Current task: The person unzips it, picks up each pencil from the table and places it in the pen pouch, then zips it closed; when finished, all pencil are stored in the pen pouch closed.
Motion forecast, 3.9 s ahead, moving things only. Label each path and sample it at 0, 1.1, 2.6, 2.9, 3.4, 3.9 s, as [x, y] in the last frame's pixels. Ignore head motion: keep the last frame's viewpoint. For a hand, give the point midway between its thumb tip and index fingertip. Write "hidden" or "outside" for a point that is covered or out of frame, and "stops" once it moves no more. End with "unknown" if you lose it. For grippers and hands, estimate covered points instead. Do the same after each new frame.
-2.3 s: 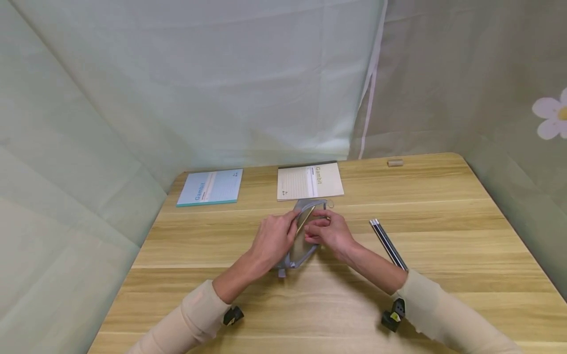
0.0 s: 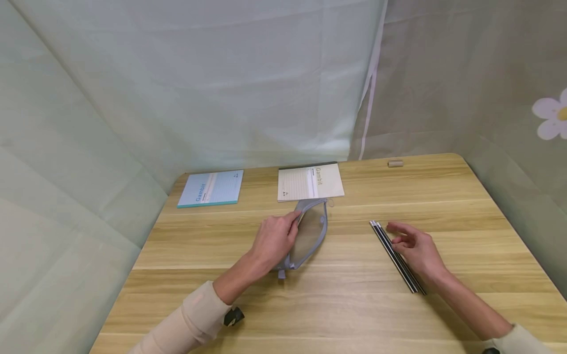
black and silver pencil: [400, 256] [392, 242] [382, 235] [360, 233] [325, 229] [318, 224]
right hand: [381, 236] [382, 238] [362, 211] [346, 210] [323, 210] [317, 207]

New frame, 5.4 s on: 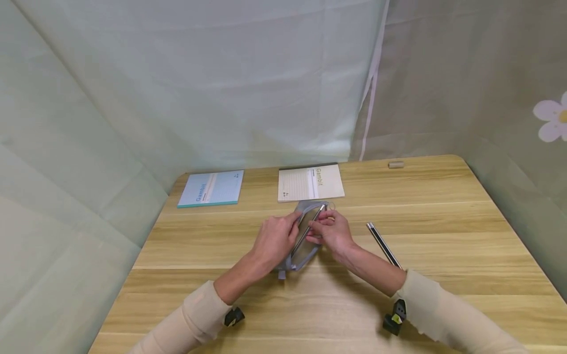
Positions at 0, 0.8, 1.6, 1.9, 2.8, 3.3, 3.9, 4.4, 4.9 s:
black and silver pencil: [392, 255] [392, 255] [392, 255] [392, 255] [392, 255] [392, 255] [393, 255] [387, 248] [392, 238]
right hand: [304, 221] [303, 222] [329, 210] [348, 212] [373, 235] [375, 238] [371, 241] [374, 238] [374, 219]

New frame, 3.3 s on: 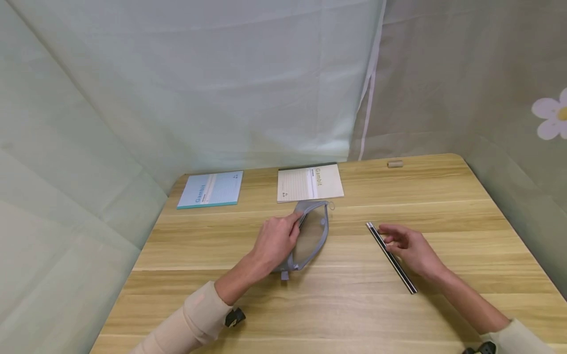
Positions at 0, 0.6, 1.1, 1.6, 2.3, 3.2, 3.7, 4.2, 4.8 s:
black and silver pencil: [393, 257] [392, 254] [389, 248] [392, 238] [337, 224] [311, 232] [308, 231] [302, 226] hidden
right hand: [374, 238] [371, 240] [374, 238] [374, 219] [332, 209] [307, 224] [301, 226] [301, 223] [316, 220]

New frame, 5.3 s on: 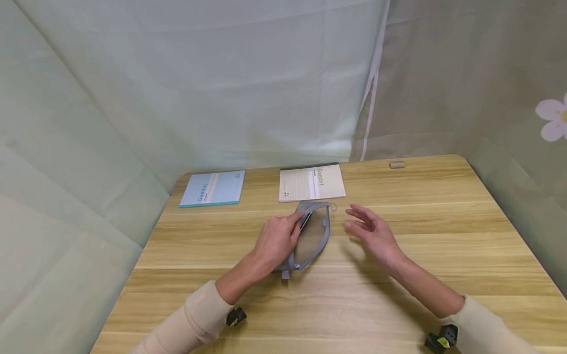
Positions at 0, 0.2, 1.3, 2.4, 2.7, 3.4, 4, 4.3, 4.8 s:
black and silver pencil: [388, 261] [388, 261] [390, 260] [384, 254] [385, 253] [377, 237] [341, 224] [327, 223] [317, 227]
right hand: [340, 215] [351, 219] [369, 243] [370, 247] [371, 246] [362, 223] [333, 210] [322, 209] [315, 214]

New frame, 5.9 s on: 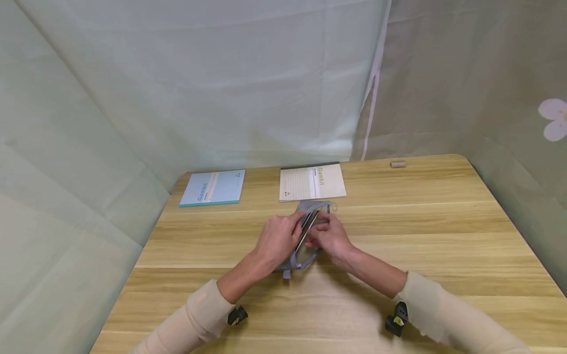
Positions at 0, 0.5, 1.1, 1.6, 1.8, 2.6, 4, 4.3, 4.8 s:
left hand: [294, 219] [294, 219] [296, 220] [302, 228] [304, 231] [311, 263] [288, 256] [289, 255] [319, 256]
right hand: [304, 225] [315, 217] [330, 199] [318, 209] [318, 212] [326, 215] [342, 243] stops

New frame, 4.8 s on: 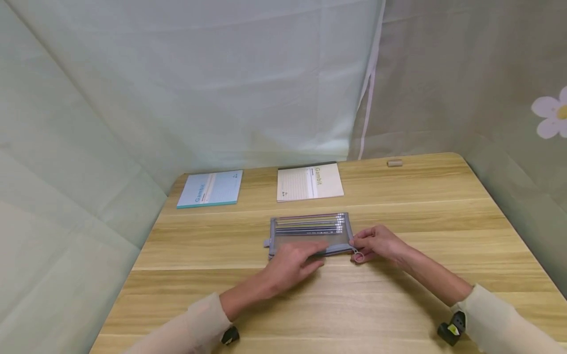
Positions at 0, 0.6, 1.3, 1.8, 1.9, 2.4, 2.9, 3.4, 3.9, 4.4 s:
gray mesh pen pouch: [310, 236] [309, 236] [309, 235] [309, 235] [309, 235] [309, 235] [310, 234] [313, 234] [319, 233] [322, 232]
left hand: [317, 255] [348, 264] [350, 263] [348, 257] [346, 256] [343, 253] [335, 255] [314, 254] [284, 253] [267, 252]
right hand: [341, 244] [340, 244] [341, 246] [341, 245] [342, 245] [343, 247] [343, 249] [346, 248] [352, 247] [355, 247]

